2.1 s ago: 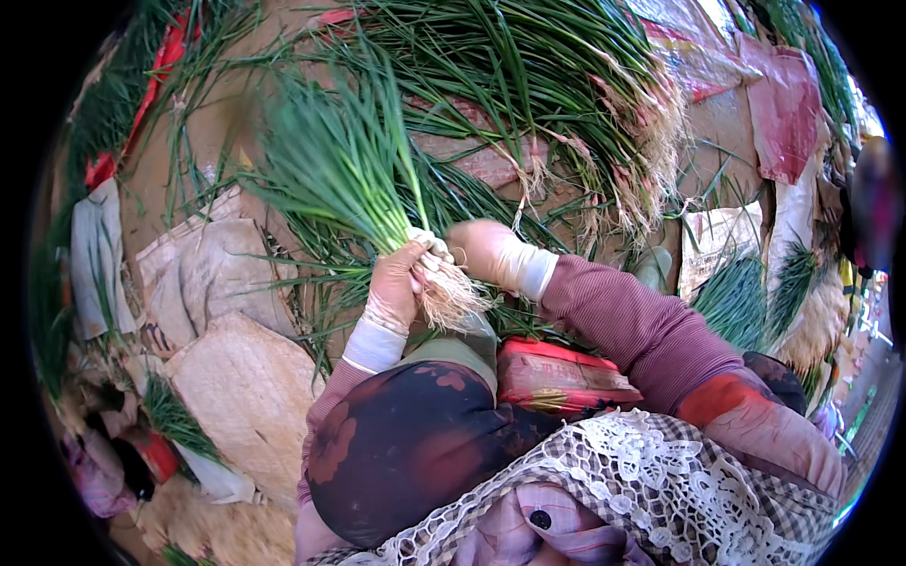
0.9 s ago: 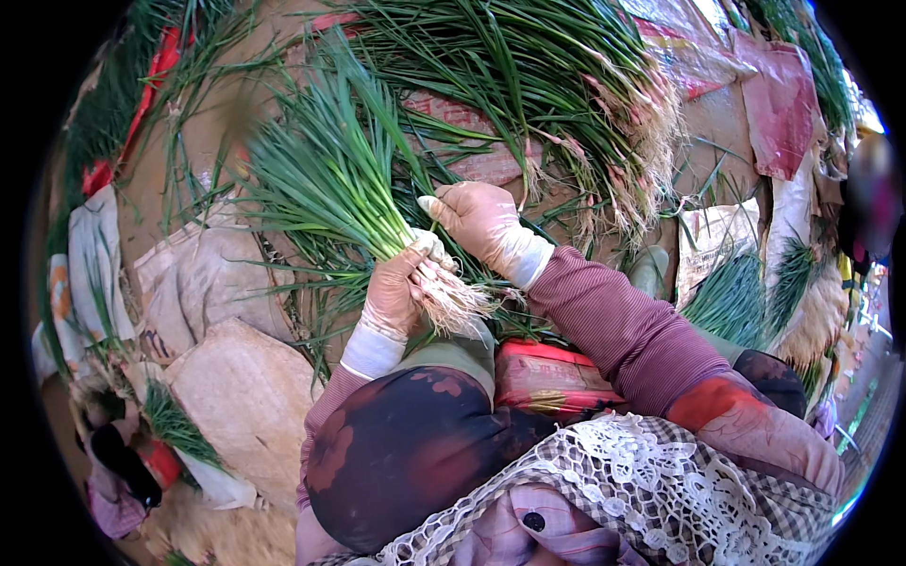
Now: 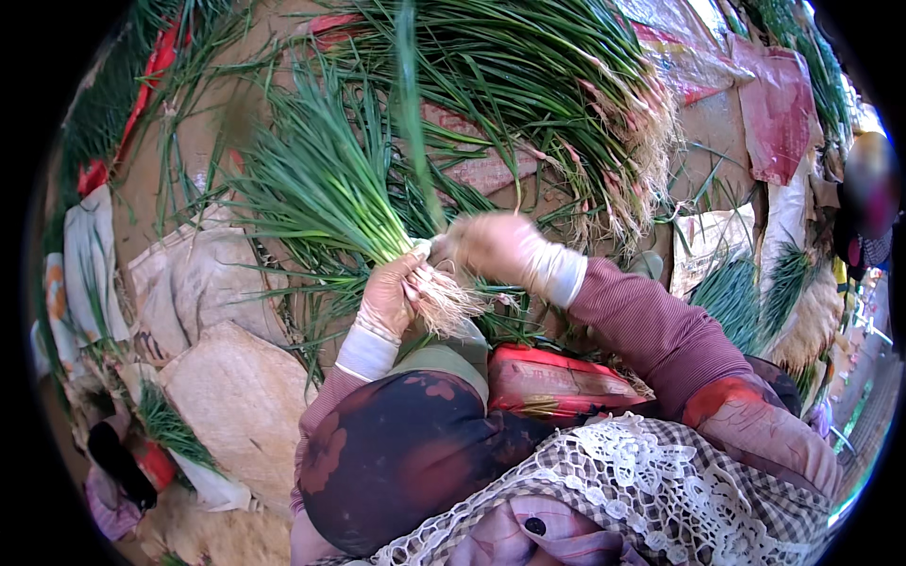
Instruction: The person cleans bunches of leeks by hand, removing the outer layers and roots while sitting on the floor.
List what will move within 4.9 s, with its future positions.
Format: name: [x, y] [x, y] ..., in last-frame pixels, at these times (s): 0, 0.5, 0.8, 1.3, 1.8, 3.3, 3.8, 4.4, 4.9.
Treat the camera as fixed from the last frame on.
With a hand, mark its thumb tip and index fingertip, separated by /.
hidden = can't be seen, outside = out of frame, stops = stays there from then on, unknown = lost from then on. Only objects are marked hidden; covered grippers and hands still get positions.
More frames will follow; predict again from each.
bunch of cleaned leeks: [360, 212] [370, 218] [364, 210] [374, 211] [372, 213] [355, 207] [372, 220] [364, 228] [368, 232]
single leek: [488, 120] [449, 120] [419, 160] [423, 172] [419, 179] hidden hidden hidden hidden
single leek: hidden hidden hidden hidden hidden hidden [480, 173] [445, 191] [448, 207]
left hand: [415, 251]/[434, 244] [416, 269]/[436, 258] [417, 255]/[441, 242] [423, 266]/[438, 260] [421, 262]/[436, 262] [416, 254]/[429, 242] [418, 274]/[441, 274] [426, 283]/[444, 275] [431, 289]/[444, 276]
right hand: [457, 247]/[460, 235] [508, 169]/[507, 182] [464, 229]/[461, 230] [417, 232]/[428, 228] [424, 219]/[434, 220] [491, 224]/[504, 218] [527, 230]/[535, 225] [448, 204]/[432, 223] [454, 203]/[445, 219]

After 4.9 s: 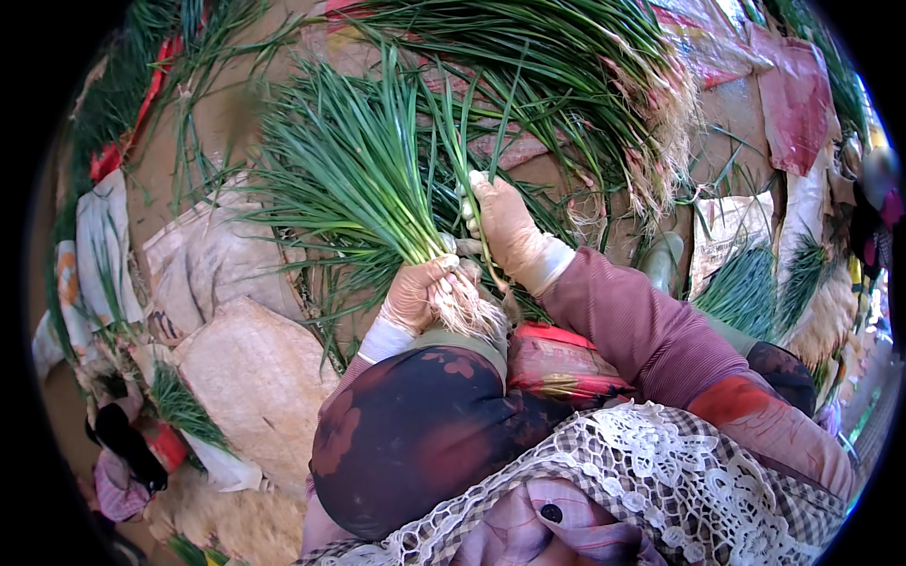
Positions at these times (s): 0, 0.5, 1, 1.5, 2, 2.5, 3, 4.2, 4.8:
bunch of cleaned leeks: [385, 205] [385, 196] [383, 204] [373, 189] [401, 187] [378, 194] [398, 189] [409, 196] [410, 192]
single leek: [467, 181] [429, 163] [451, 168] [438, 156] [447, 155] hidden hidden hidden hidden
single leek: hidden hidden hidden hidden hidden [531, 123] [456, 160] hidden hidden
single leek: hidden hidden hidden hidden hidden hidden [539, 133] [543, 144] [574, 133]
left hand: [450, 262]/[463, 249] [445, 253]/[461, 259] [436, 258]/[452, 258] [430, 258]/[433, 252] [437, 259]/[465, 253] [426, 246]/[445, 232] [449, 248]/[466, 237] [456, 260]/[484, 239] [448, 258]/[470, 260]
right hand: [473, 177]/[463, 193] [427, 177]/[435, 165] [451, 184]/[449, 208] [464, 231]/[468, 221] [453, 193]/[456, 186] [556, 189]/[562, 183] [486, 251]/[488, 244] [574, 199]/[576, 195] [600, 185]/[607, 181]

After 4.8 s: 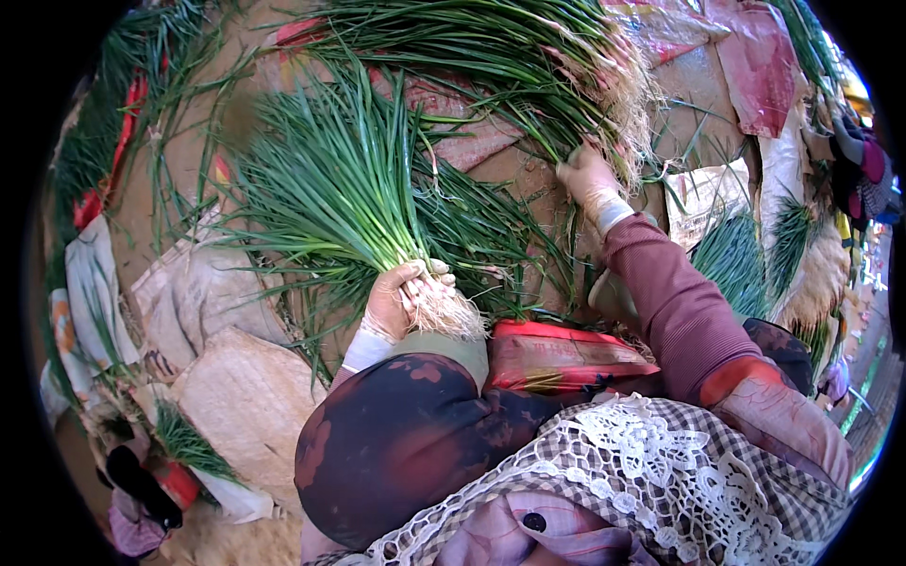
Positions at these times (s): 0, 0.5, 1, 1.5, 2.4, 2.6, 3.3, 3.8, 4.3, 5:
bunch of cleaned leeks: [368, 209] [368, 216] [367, 219] [371, 216] [263, 214] [252, 203] [370, 196] [372, 202] [371, 214] [382, 210]
single leek: [527, 127] [436, 180] [414, 194] [421, 179] hidden hidden hidden hidden hidden hidden
single leek: hidden hidden hidden hidden [529, 83] [530, 128] [422, 165] hidden hidden hidden
single leek: hidden hidden hidden hidden hidden hidden hidden [465, 156] [431, 180] [442, 183]
left hand: [413, 269]/[435, 268] [411, 272]/[434, 262] [413, 271]/[435, 264] [420, 263]/[442, 254] [313, 283]/[324, 258] [310, 254]/[332, 222] [416, 253]/[434, 240] [417, 259]/[441, 246] stops
right hand: [560, 175]/[568, 171] [432, 280]/[444, 293] [450, 213]/[457, 212] [419, 218]/[429, 226] [564, 143]/[574, 128] [543, 181]/[550, 161] [460, 254]/[475, 255] [469, 230]/[471, 232] [455, 204]/[456, 216] [476, 264]/[486, 259]

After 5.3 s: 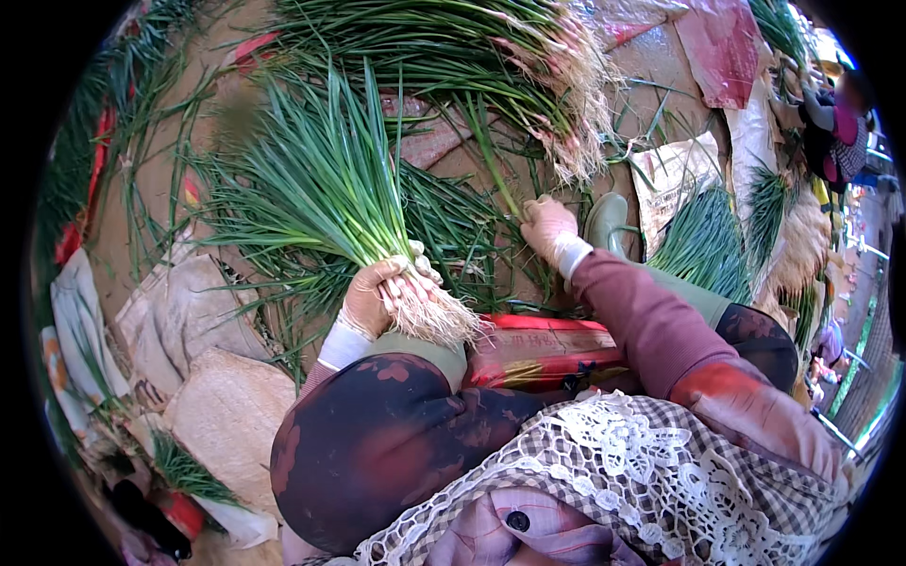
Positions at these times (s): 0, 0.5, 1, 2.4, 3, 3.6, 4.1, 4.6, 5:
bunch of cleaned leeks: [351, 212] [350, 218] [349, 212] [336, 201] [345, 210] [357, 204] [342, 206] [355, 203] [364, 204]
single leek: [490, 158] [408, 185] [412, 179] hidden hidden hidden hidden hidden hidden
single leek: hidden hidden hidden hidden hidden hidden hidden [463, 150] [425, 177]
left hand: [393, 262]/[420, 244] [400, 264]/[422, 250] [391, 268]/[412, 253] [382, 250]/[406, 229] [392, 259]/[421, 244] [408, 257]/[427, 254] [383, 252]/[412, 233] [402, 255]/[430, 241] [410, 258]/[437, 249]
right hand: [520, 222]/[525, 213] [443, 216]/[428, 241] [416, 224]/[431, 225] [521, 159]/[523, 155] [432, 195]/[405, 226] [409, 178]/[411, 192] [444, 242]/[456, 227] [480, 219]/[497, 225] [438, 221]/[443, 241]

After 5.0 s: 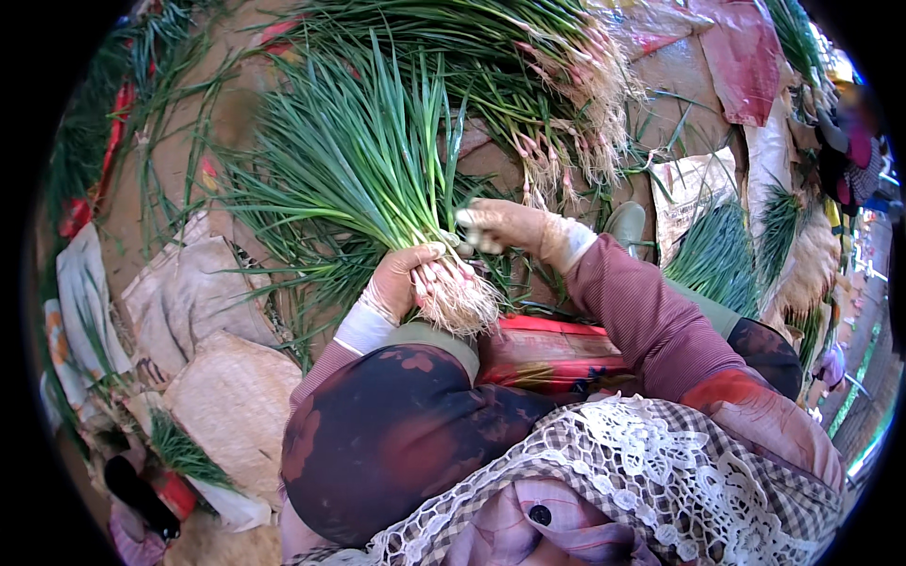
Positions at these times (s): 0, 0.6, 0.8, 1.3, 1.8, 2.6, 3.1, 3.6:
bunch of cleaned leeks: [388, 195] [391, 201] [388, 188] [386, 193] [382, 195] [385, 197] [385, 192] [275, 74]
single leek: hidden hidden hidden [507, 117] [470, 177] [469, 175] [464, 173] hidden
left hand: [432, 253]/[458, 246] [440, 257]/[461, 257] [419, 248]/[445, 247] [416, 251]/[453, 239] [430, 248]/[451, 236] [427, 250]/[456, 252] [423, 251]/[446, 257] [378, 165]/[443, 198]
right hand: [460, 218]/[464, 238] [453, 201]/[463, 216] [447, 225]/[453, 228] [538, 138]/[538, 151] [467, 226]/[474, 246] [448, 223]/[441, 230] [459, 185]/[460, 192] [371, 36]/[389, 27]

